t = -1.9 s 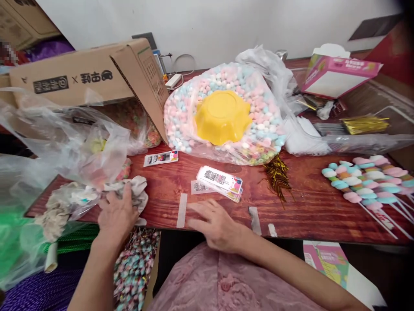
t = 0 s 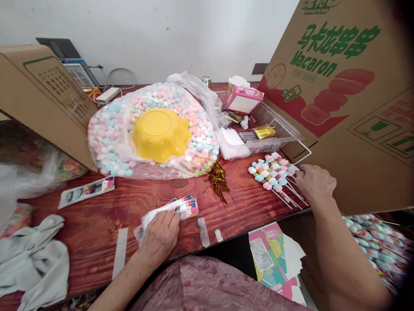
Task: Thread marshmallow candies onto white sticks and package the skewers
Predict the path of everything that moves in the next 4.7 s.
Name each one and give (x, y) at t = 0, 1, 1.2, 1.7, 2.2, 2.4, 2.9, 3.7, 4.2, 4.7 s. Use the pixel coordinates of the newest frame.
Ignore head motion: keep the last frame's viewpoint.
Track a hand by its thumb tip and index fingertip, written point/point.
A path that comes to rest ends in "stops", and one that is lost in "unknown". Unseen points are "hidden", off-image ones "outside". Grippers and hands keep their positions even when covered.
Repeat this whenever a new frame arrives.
stack of printed wrappers: (173, 213) (161, 216) (159, 219) (163, 218) (154, 218) stops
pink-tipped marshmallow skewer: hidden hidden hidden (251, 200) (207, 206) (200, 212) (197, 212) (193, 209) (187, 218) (181, 220)
clear printed wrapper: hidden hidden hidden (174, 212) (180, 211) (179, 211) (176, 216) (179, 218) (181, 230) (170, 237)
left hand: (175, 220)/(180, 218) (174, 216)/(176, 222) (174, 219)/(176, 222) (174, 218)/(175, 222) (177, 216)/(175, 217) (178, 216)/(175, 218) (178, 220)/(175, 223) (191, 228)/(187, 214) (197, 251)/(192, 231) (193, 238)/(189, 220)

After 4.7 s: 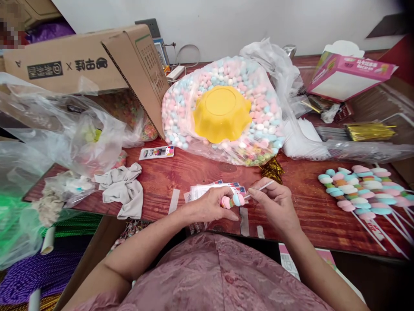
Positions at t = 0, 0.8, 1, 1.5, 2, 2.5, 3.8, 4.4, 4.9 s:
pink-tipped marshmallow skewer: (232, 201) (233, 200) (233, 203) (230, 206) (226, 208) (225, 207) (212, 222) (211, 219) (206, 233)
clear printed wrapper: (217, 212) (221, 205) (220, 208) (224, 210) (223, 209) (224, 208) (210, 224) (210, 219) (204, 234)
left hand: (240, 222)/(237, 205) (226, 228)/(232, 203) (232, 235)/(233, 220) (241, 240)/(223, 223) (235, 237)/(230, 219) (241, 231)/(237, 219) (231, 207)/(226, 217) (221, 230)/(215, 232) (220, 224)/(214, 234)
right hand: (249, 189)/(253, 195) (258, 189)/(261, 189) (261, 192)/(263, 190) (248, 194)/(249, 193) (240, 200)/(241, 202) (232, 196)/(236, 204) (236, 198)/(232, 196) (229, 219)/(216, 223) (228, 227)/(215, 219)

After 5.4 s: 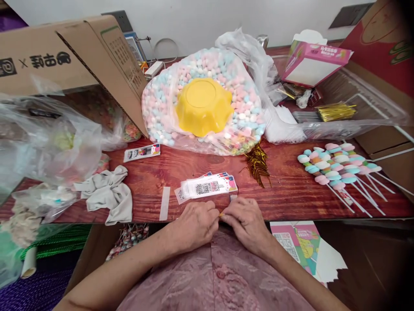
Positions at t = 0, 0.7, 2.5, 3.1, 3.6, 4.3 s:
pink-tipped marshmallow skewer: (219, 217) (202, 200) (200, 212) (196, 231) (217, 193) (199, 192)
clear printed wrapper: (198, 215) (201, 203) (197, 213) (194, 228) (219, 194) (198, 193)
gold twist tie: hidden hidden (215, 198) (214, 230) hidden hidden
left hand: (216, 219)/(214, 227) (214, 186)/(211, 190) (216, 209)/(210, 214) (210, 261)/(209, 243) (225, 223)/(217, 215) (202, 198)/(208, 194)
right hand: (225, 213)/(225, 217) (256, 191)/(254, 194) (224, 205)/(219, 212) (221, 239)/(218, 243) (222, 180)/(222, 189) (206, 194)/(207, 198)

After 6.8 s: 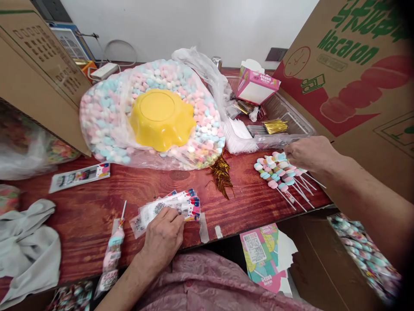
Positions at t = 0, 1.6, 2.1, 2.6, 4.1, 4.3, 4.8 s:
blue-tipped marshmallow skewer: (279, 156) (279, 156) (262, 157) (274, 158) (227, 195) (219, 200) (215, 203)
left hand: (181, 218)/(183, 226) (177, 222)/(183, 215) (173, 220)/(178, 211) (178, 212)/(183, 203) (178, 216)/(180, 213) stops

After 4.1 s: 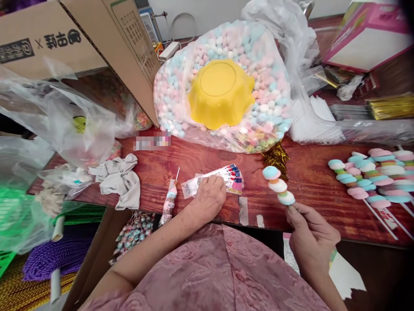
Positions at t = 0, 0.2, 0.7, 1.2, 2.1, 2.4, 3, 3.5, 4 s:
blue-tipped marshmallow skewer: (279, 187) (268, 190) (262, 192) (265, 190) (261, 192) (254, 191) (244, 194) (243, 199) (239, 205)
clear printed wrapper: hidden hidden hidden (219, 183) (219, 186) (220, 187) (221, 191) (226, 196) (226, 206)
left hand: (220, 192)/(222, 190) (218, 190)/(220, 191) (220, 191)/(222, 189) (217, 188)/(216, 194) (214, 189)/(212, 192) (213, 188)/(214, 192) (215, 191)/(216, 196) (229, 207)/(228, 187) (236, 224)/(230, 206)
right hand: (288, 210)/(288, 206) (279, 212)/(278, 208) (275, 212)/(273, 210) (277, 211)/(275, 208) (274, 210)/(273, 209) (276, 207)/(273, 206) (274, 204)/(267, 204) (275, 206)/(266, 206) (262, 204)/(261, 210)

